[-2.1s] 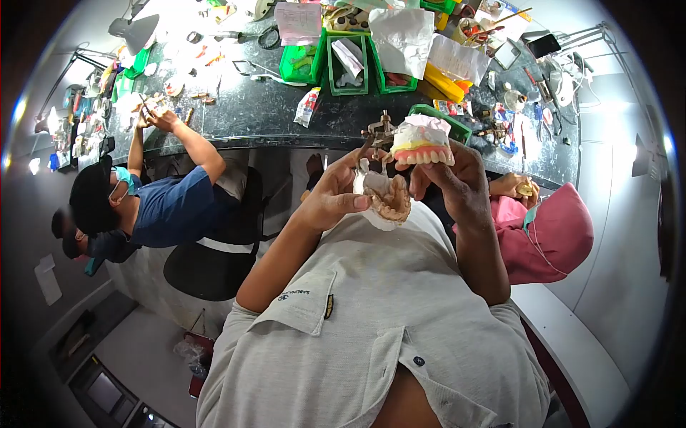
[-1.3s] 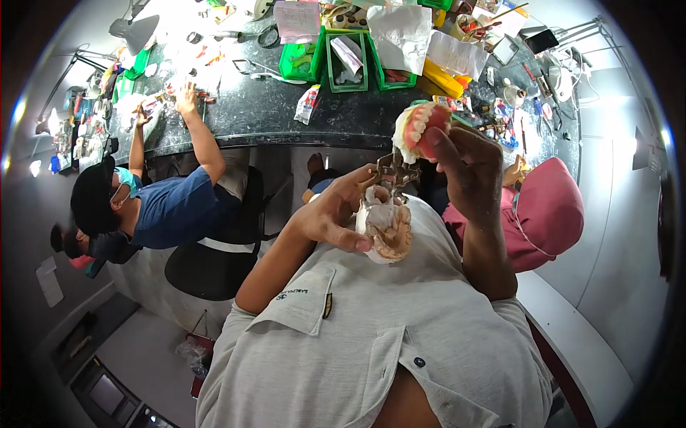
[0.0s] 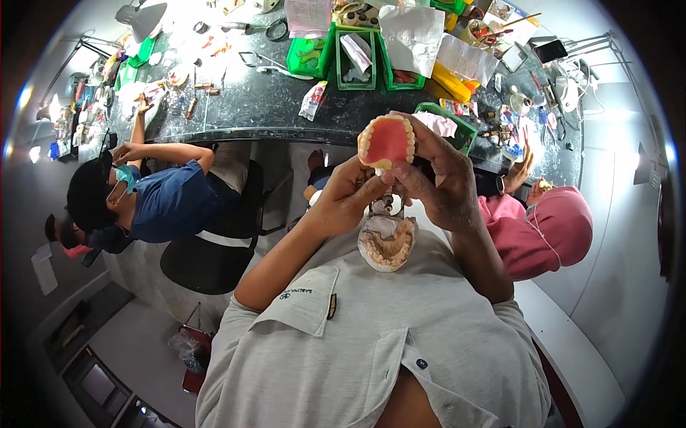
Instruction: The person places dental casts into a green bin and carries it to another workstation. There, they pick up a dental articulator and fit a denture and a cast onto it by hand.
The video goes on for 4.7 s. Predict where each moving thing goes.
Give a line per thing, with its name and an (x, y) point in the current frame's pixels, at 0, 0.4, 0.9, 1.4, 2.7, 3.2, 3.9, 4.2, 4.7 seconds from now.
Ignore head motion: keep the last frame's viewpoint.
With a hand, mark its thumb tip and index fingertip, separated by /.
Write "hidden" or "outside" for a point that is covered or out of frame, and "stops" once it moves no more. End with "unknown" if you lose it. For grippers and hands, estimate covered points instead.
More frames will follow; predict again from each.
metal dental articulator with plaster casts: (387, 198) (386, 166) (384, 177) (382, 188) (372, 185) (367, 181) (361, 176) (360, 169) (365, 170)
pink upper denture: (387, 140) (403, 122) (405, 139) (404, 155) (435, 153) (449, 154) (439, 141) (440, 144) (432, 151)
left hand: (390, 175)/(402, 163) (383, 157)/(374, 136) (381, 169)/(370, 142) (379, 180)/(369, 149) (365, 177)/(362, 159) (360, 171)/(360, 151) (354, 163)/(357, 142) (350, 158)/(353, 135) (357, 155)/(359, 135)
right hand: (393, 168)/(397, 118) (390, 149)/(409, 112) (397, 159)/(407, 129) (392, 177)/(403, 144) (449, 161)/(433, 126) (495, 156)/(435, 123) (478, 140)/(428, 116) (466, 142)/(433, 124) (445, 146)/(426, 124)

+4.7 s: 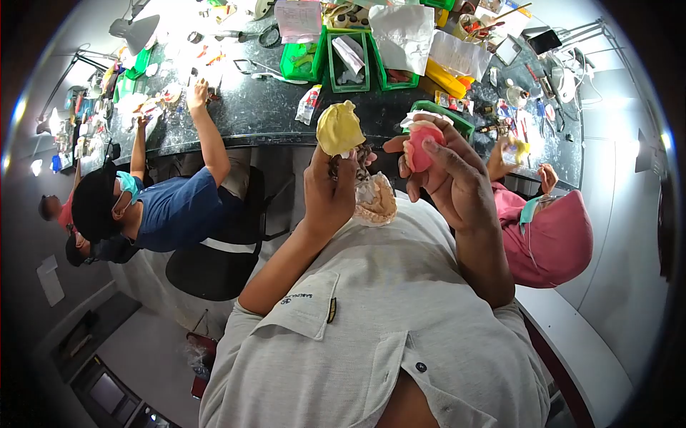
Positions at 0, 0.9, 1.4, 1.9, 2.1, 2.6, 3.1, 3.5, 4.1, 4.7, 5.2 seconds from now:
metal dental articulator with plaster casts: (358, 169) (353, 169) (346, 171) (335, 190) (337, 189) (344, 189) (350, 191) (348, 185) (346, 185) (343, 189) (344, 194)
pink upper denture: (422, 146) (410, 161) (398, 151) (388, 148) (382, 150) (382, 153) (383, 155) (381, 151) (379, 153) (374, 156) (374, 160)
left hand: (349, 154)/(350, 135) (344, 155)/(346, 138) (343, 153)/(343, 136) (331, 158)/(358, 147) (342, 158)/(362, 151) (353, 158)/(366, 157) (357, 161)/(369, 160) (349, 152)/(370, 148) (347, 154)/(368, 152) (341, 157)/(363, 151) (346, 164)/(366, 159)
right hand: (434, 138)/(415, 119) (423, 158)/(405, 121) (400, 157)/(399, 124) (380, 165)/(389, 126) (377, 169)/(389, 129) (386, 166)/(385, 151) (388, 174)/(392, 164) (397, 171)/(401, 162) (396, 172)/(391, 161) (389, 170)/(392, 159) (389, 177)/(388, 171)

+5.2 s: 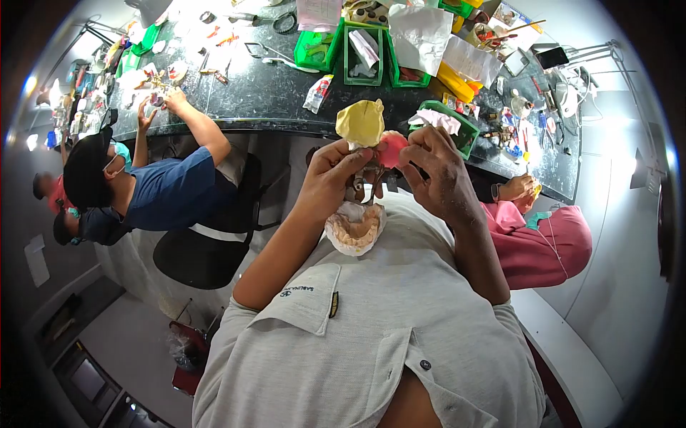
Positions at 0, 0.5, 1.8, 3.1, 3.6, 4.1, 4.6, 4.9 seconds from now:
metal dental articulator with plaster casts: (360, 180) (356, 179) (365, 171) (400, 186) (403, 187) (404, 205) (407, 217) (411, 215)
pink upper denture: (391, 149) (392, 146) (376, 128) (396, 133) (402, 133) (403, 154) (412, 171) (406, 168)
left hand: (366, 149)/(384, 147) (363, 149)/(380, 145) (360, 147)/(354, 128) (381, 171)/(416, 149) (377, 118)/(411, 123) (366, 119)/(414, 142) (370, 137)/(396, 143) (364, 137)/(405, 147)
right hand: (405, 168)/(406, 160) (403, 154)/(410, 135) (373, 147)/(381, 129) (418, 139)/(400, 111) (418, 138)/(405, 110) (417, 168)/(411, 118) (424, 183)/(426, 127) (414, 192)/(425, 123)

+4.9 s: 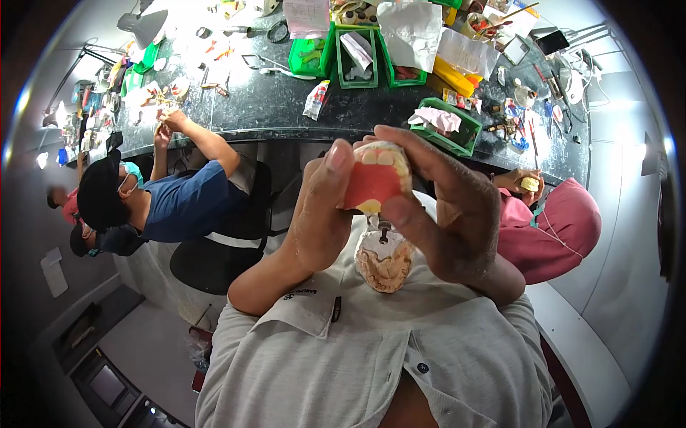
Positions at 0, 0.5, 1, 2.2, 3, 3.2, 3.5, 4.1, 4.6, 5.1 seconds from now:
metal dental articulator with plaster casts: (383, 225) (383, 218) (379, 218) (372, 201) (373, 196) (372, 193) (367, 186) (354, 170) (347, 184) (342, 178)
pink upper denture: (375, 178) (386, 171) (382, 169) (361, 142) (364, 140) (364, 138) (358, 130) (352, 120) (362, 138) (371, 146)
left hand: (328, 152)/(382, 154) (350, 176)/(399, 158) (344, 174)/(394, 151) (332, 132)/(380, 149) (334, 130)/(380, 148) (336, 128)/(380, 141) (329, 122)/(375, 136) (312, 121)/(352, 120) (341, 157)/(350, 114) (362, 187)/(340, 112)
right hand: (383, 202)/(388, 130) (396, 200)/(404, 117) (404, 185)/(391, 121) (378, 131)/(363, 135) (380, 130)/(365, 135) (379, 126)/(366, 132) (373, 119)/(360, 126) (368, 113)/(367, 98) (361, 156)/(377, 111) (360, 190)/(380, 104)

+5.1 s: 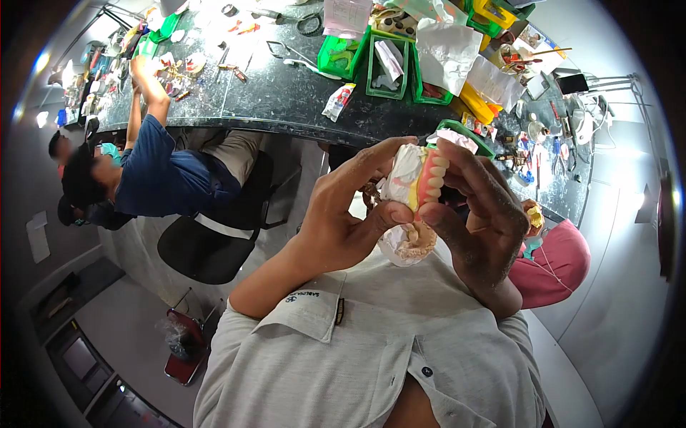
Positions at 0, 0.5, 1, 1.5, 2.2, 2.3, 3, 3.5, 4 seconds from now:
metal dental articulator with plaster casts: (399, 205) (405, 192) (387, 195) (380, 196) (384, 200) (387, 204) (384, 223) (379, 216) (387, 197)
pink upper denture: (432, 180) (412, 142) (389, 141) (382, 143) (386, 148) (390, 152) (393, 179) (385, 170) (387, 143)
left hand: (417, 218)/(403, 136) (388, 153)/(409, 132) (357, 123)/(409, 141) (355, 131)/(395, 144) (359, 131)/(402, 145) (361, 130)/(404, 144) (371, 151)/(397, 167) (350, 139)/(389, 155) (358, 126)/(397, 135)
right hand: (418, 222)/(447, 140) (425, 165)/(438, 118) (412, 146)/(397, 152) (402, 148)/(388, 158) (408, 155)/(394, 162) (410, 160)/(396, 160) (396, 202)/(402, 171) (393, 191)/(395, 163) (408, 144)/(393, 154)

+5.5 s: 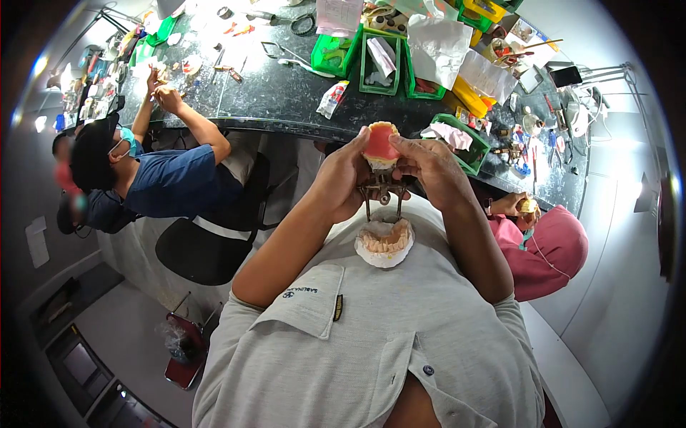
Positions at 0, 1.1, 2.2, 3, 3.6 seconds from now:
metal dental articulator with plaster casts: (383, 190) (398, 198) (398, 204) stops
pink upper denture: (381, 141) (403, 152) stops
left hand: (361, 124)/(397, 141) (389, 132)/(416, 153) (386, 141)/(412, 152) stops
right hand: (397, 136)/(384, 157) (418, 147)/(403, 165) (416, 155)/(402, 169) stops

